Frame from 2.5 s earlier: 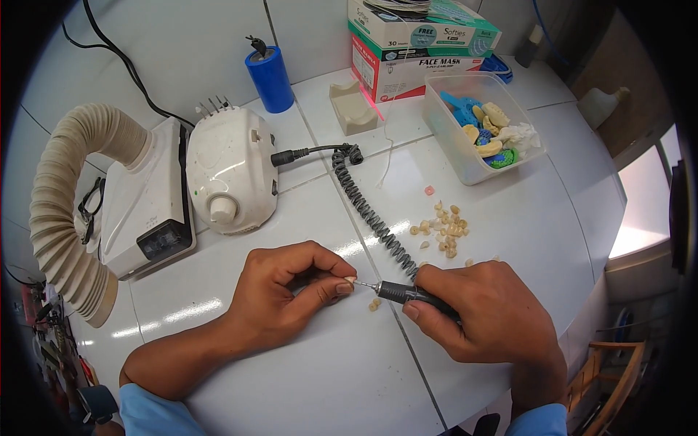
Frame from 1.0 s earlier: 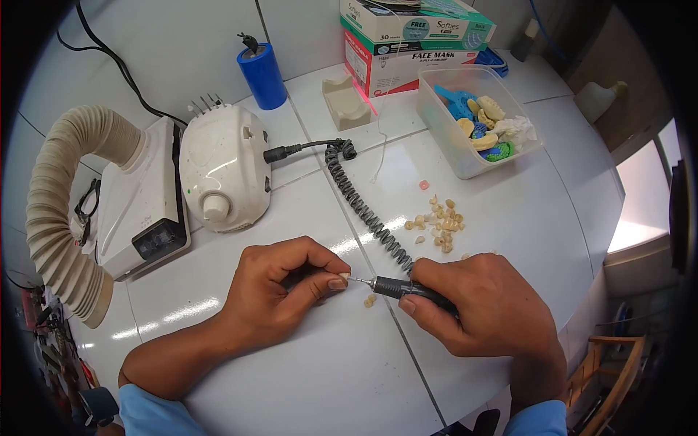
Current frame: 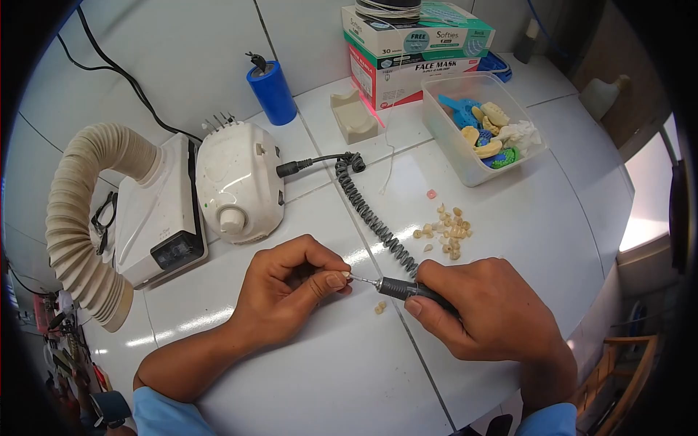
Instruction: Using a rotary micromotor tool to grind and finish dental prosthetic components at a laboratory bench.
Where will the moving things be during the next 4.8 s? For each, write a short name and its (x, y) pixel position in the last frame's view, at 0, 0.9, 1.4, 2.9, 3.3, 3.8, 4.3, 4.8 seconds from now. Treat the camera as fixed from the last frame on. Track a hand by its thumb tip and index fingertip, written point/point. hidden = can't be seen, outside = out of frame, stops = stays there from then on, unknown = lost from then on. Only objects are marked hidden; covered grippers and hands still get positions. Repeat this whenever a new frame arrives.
left hand: (341, 277)/(342, 275) (343, 284)/(342, 278) (346, 286)/(348, 276) stops

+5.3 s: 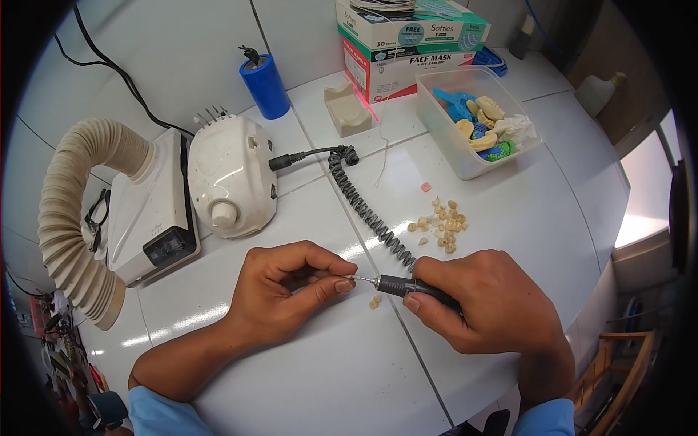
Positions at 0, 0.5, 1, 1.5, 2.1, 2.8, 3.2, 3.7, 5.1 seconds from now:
black micromotor handpiece: (423, 290) (422, 292) (423, 292) (419, 293) (523, 204) (573, 195) (531, 260) (527, 266) (469, 312)
small ivory prosthetic tooth: (349, 277) (349, 278) (348, 278) (347, 280) hidden hidden (352, 264) (400, 253) (381, 279)
left hand: (344, 284)/(349, 271) (342, 285)/(349, 273) (343, 285)/(348, 272) (339, 286)/(344, 275) (342, 274)/(338, 263) (348, 272)/(348, 262) (351, 272)/(354, 262) (397, 256)/(392, 243) (374, 279)/(379, 273)
right hand: (415, 301)/(430, 294) (415, 301)/(430, 294) (413, 302)/(431, 296) (411, 303)/(431, 298) (556, 164)/(505, 171) (600, 162)/(576, 140) (565, 215)/(515, 213) (546, 230)/(511, 217) (445, 321)/(453, 286)

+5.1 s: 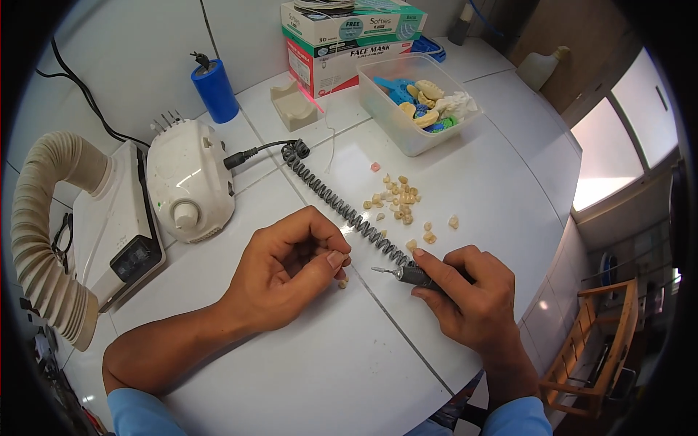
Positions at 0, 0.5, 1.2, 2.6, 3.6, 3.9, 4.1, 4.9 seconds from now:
small ivory prosthetic tooth: (346, 258) (352, 267) (360, 276) (360, 281) (360, 282) (359, 280) (360, 282) (356, 272)
left hand: (339, 259)/(343, 253) (344, 272)/(343, 263) (346, 277)/(355, 273) (348, 284)/(350, 268) stops
right hand: (417, 293)/(417, 257) (414, 289)/(417, 254) (409, 295)/(410, 260) (411, 295)/(409, 268) (414, 294)/(409, 269) (413, 292)/(409, 268) (414, 293)/(410, 268) (416, 291)/(414, 263)

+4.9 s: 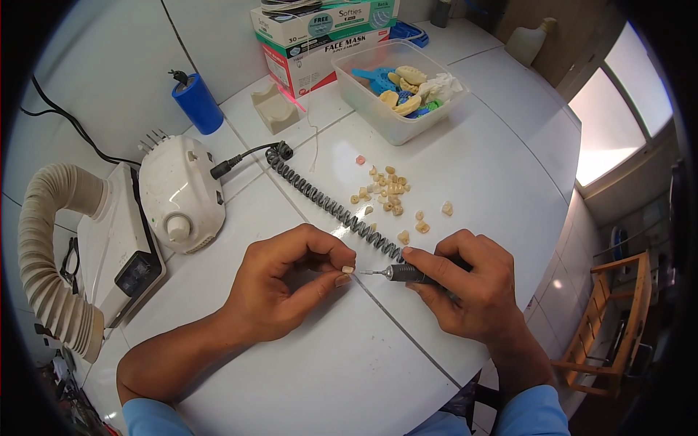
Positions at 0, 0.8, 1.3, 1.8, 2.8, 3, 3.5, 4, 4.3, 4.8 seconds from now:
small ivory prosthetic tooth: (348, 269) (356, 277) stops
left hand: (337, 278)/(343, 261) (339, 284)/(347, 279) (339, 285)/(347, 277) (341, 285)/(348, 276) (338, 285)/(344, 281) (339, 286)/(343, 282) (339, 286)/(344, 283) (341, 285)/(344, 279) (341, 288)/(345, 285) (340, 288)/(341, 284)

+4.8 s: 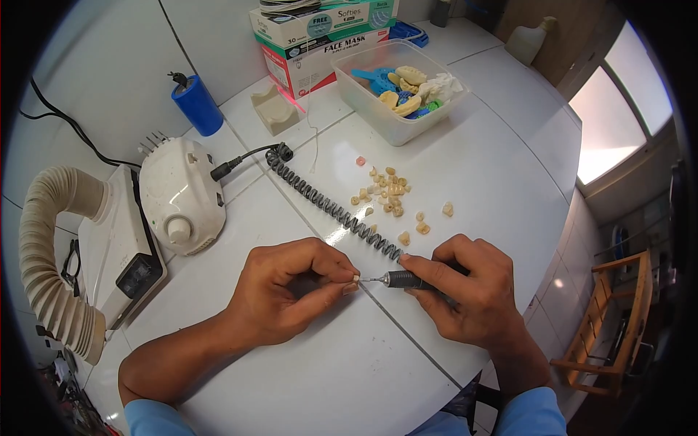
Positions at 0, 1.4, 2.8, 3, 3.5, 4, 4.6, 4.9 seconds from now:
black micromotor handpiece: (430, 280) hidden (86, 145) (214, 120) (192, 122) (203, 122) (267, 157) (313, 194)
small ivory prosthetic tooth: (356, 278) (349, 266) (250, 332) (267, 300) hidden hidden hidden hidden
left hand: (340, 288)/(342, 285) (339, 276)/(342, 262) (266, 364)/(241, 304) (279, 330)/(269, 283) (234, 220)/(247, 201) (256, 268)/(265, 239) (299, 286)/(297, 265) (332, 299)/(329, 286)

